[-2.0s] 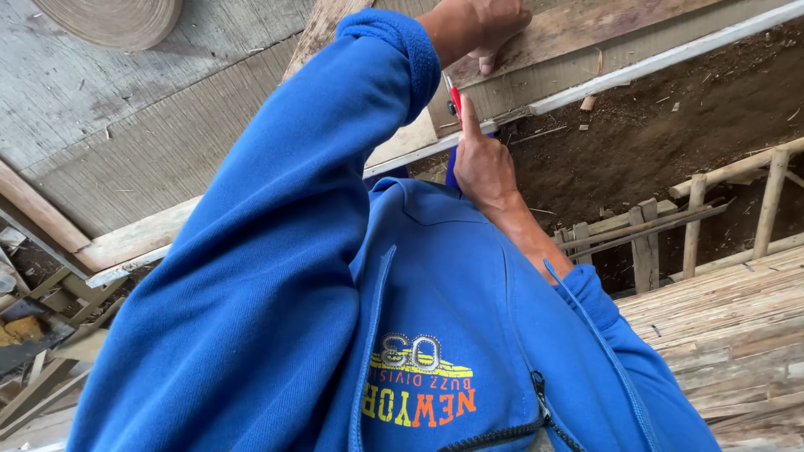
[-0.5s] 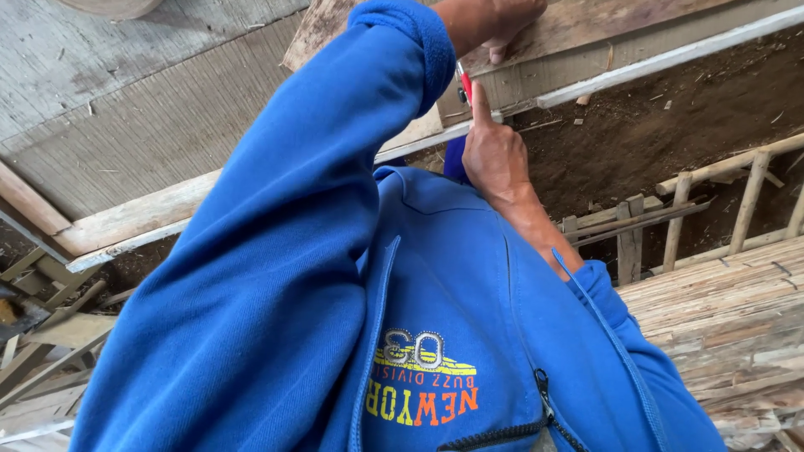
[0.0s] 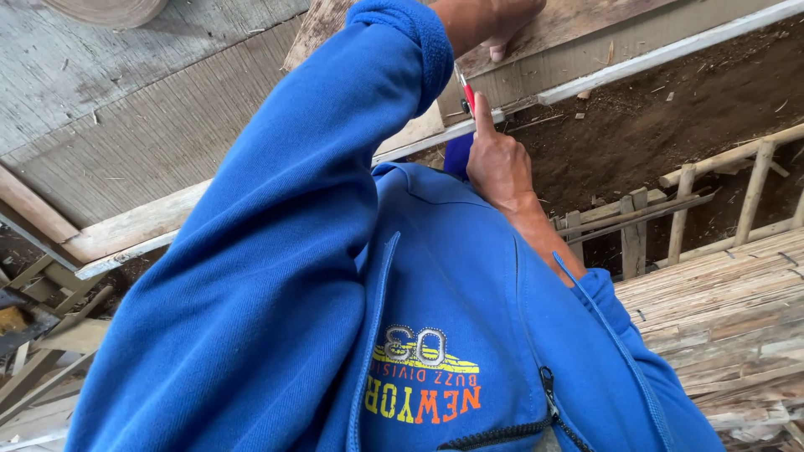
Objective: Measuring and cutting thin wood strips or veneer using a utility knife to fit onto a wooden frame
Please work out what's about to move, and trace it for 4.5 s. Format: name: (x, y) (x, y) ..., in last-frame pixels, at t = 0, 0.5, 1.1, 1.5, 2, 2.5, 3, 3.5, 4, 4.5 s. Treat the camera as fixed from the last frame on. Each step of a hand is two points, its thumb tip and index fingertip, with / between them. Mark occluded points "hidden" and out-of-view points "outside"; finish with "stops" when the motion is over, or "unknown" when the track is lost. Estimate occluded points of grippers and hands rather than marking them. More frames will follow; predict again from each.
red utility knife: (470, 97) (473, 90) (470, 91) (473, 96) (532, 117) (591, 63) (623, 31) (520, 28) (526, 7) (486, 97)
long brown mottled veneer strip: hidden (596, 11) (584, 18) (585, 17) (518, 49) (522, 24) (522, 24) (556, 0) outside outside
right hand: (478, 138)/(480, 95) (484, 128)/(482, 83) (480, 128)/(476, 85) (482, 133)/(480, 89) (527, 144)/(529, 125) (564, 84)/(570, 81) (588, 49)/(599, 39) (523, 34)/(539, 35) (523, 21)/(541, 11) (492, 121)/(495, 87)

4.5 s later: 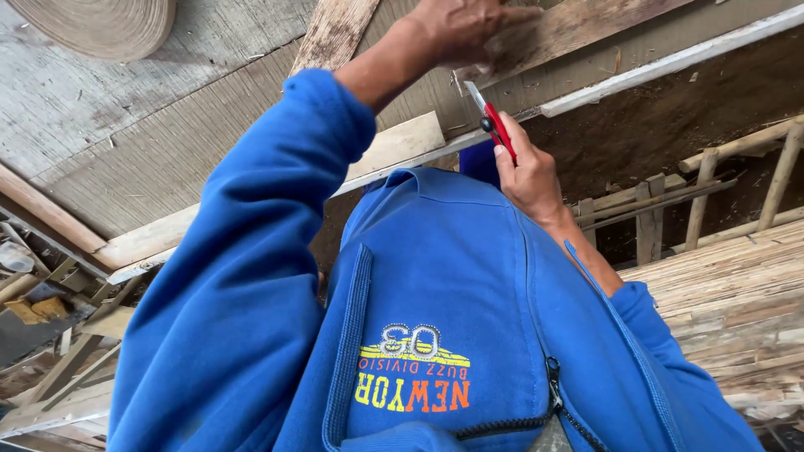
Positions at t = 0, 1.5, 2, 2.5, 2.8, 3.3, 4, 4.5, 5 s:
red utility knife: (495, 123) (481, 118) (476, 109) (478, 113) (488, 142) (639, 2) outside outside (654, 3)
long brown mottled veneer strip: (584, 23) hidden hidden (550, 41) (557, 40) (605, 18) outside outside outside
right hand: (501, 148)/(504, 114) (488, 152)/(493, 118) (487, 141)/(488, 106) (486, 152)/(489, 114) (495, 177)/(500, 138) (634, 23)/(644, 22) (648, 5)/outside outside (647, 24)/(670, 9)

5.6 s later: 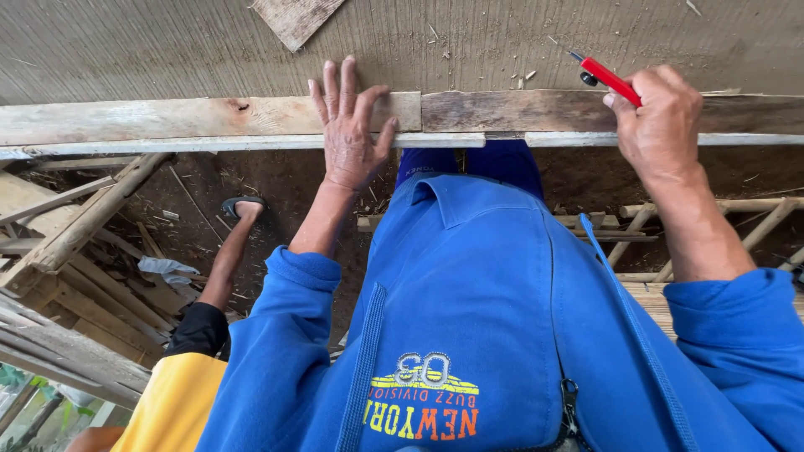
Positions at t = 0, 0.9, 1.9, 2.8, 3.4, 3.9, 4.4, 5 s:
red utility knife: (605, 78) (670, 73) outside outside outside outside outside outside
long brown mottled veneer strip: (697, 113) (783, 111) outside outside outside outside outside outside
left hand: (394, 116)/(388, 89) (512, 115)/(554, 78) (567, 106)/(563, 83) outside outside outside outside outside
right hand: (604, 93)/(627, 99) (647, 91)/(661, 83) outside outside outside outside outside outside

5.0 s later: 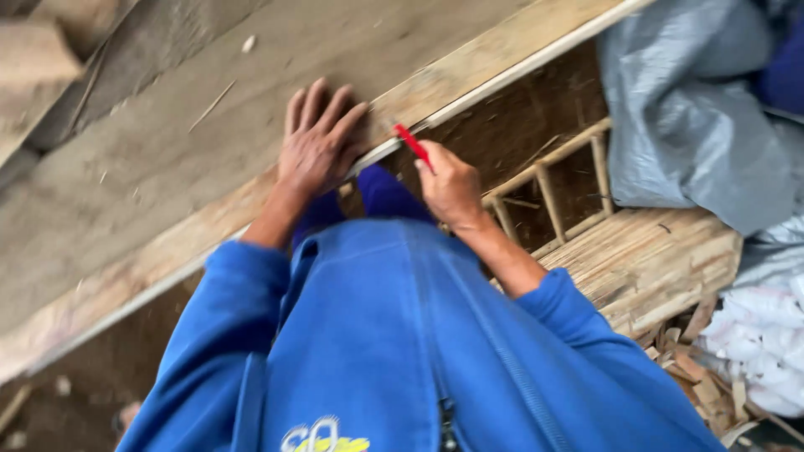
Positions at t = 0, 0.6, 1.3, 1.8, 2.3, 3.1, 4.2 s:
red utility knife: (411, 142) (400, 75) (419, 134) (399, 141) (392, 138) (403, 142) (390, 136)
long brown mottled veneer strip: (176, 245) (231, 209) (169, 250) (173, 247) (177, 242) stops
left hand: (364, 151)/(364, 106) (362, 144)/(366, 93) (370, 131)/(344, 78) (370, 127)/(343, 75) (369, 128)/(345, 76) stops
right hand: (419, 161)/(419, 136) (435, 78)/(425, 77) (430, 159)/(428, 125) (415, 168)/(407, 134) (415, 173)/(403, 137) (422, 173)/(411, 140) (413, 171)/(404, 135)

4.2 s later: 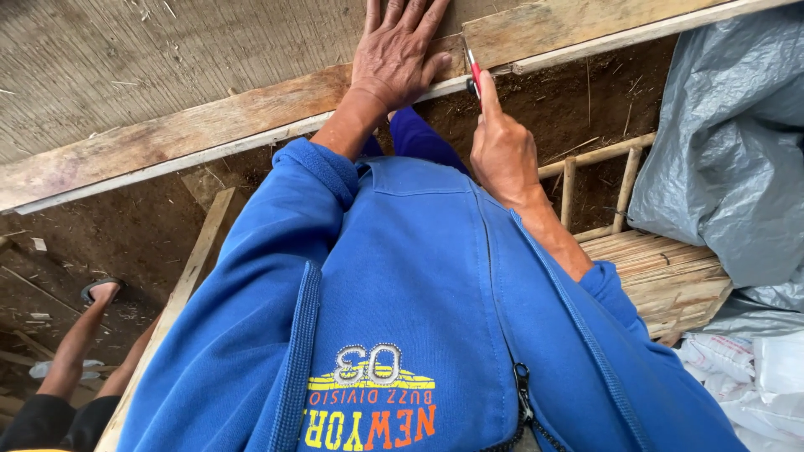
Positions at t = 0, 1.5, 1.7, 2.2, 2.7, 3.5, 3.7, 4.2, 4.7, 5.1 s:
red utility knife: (475, 74) (481, 74) (476, 73) (473, 86) (474, 69) (550, 5) outside outside outside outside
long brown mottled veneer strip: (216, 122) (215, 126) (212, 126) (206, 129) (211, 125) (201, 128) (194, 133) (156, 147) (193, 146) (121, 151)
left hand: (451, 57)/outside (449, 57)/outside (449, 58)/outside (447, 60)/outside (451, 56)/outside (444, 66)/(468, 22) (446, 65)/(467, 19) (433, 73)/(474, 28) (429, 92)/(416, 33) (389, 83)/(346, 28)
right hand: (485, 121)/(491, 77) (490, 111)/(494, 68) (485, 111)/(488, 66) (484, 128)/(485, 80) (482, 112)/(487, 64) (548, 17)/(554, 24) (548, 7)/(556, 16) (536, 5)/outside (527, 6)/outside outside

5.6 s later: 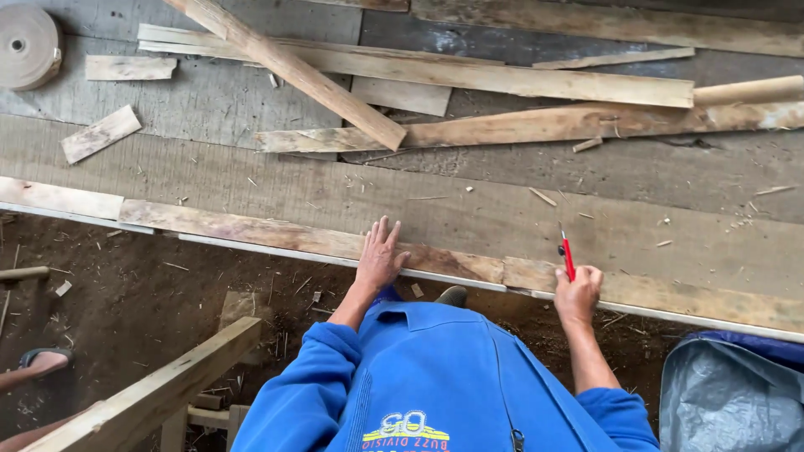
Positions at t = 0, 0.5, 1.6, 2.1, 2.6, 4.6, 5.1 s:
red utility knife: (567, 255) (575, 269) (613, 46) (607, 31) (604, 30) hidden hidden
left hand: (410, 256)/(398, 224) (366, 160)/(360, 126) (423, 33)/(422, 3) (419, 25)/outside (416, 9)/outside outside/(210, 9) outside/(209, 2)
right hand: (557, 273)/(569, 276) (565, 282)/(572, 282) (583, 45)/(593, 44) (574, 41)/(585, 34) (576, 40)/(585, 33) unknown

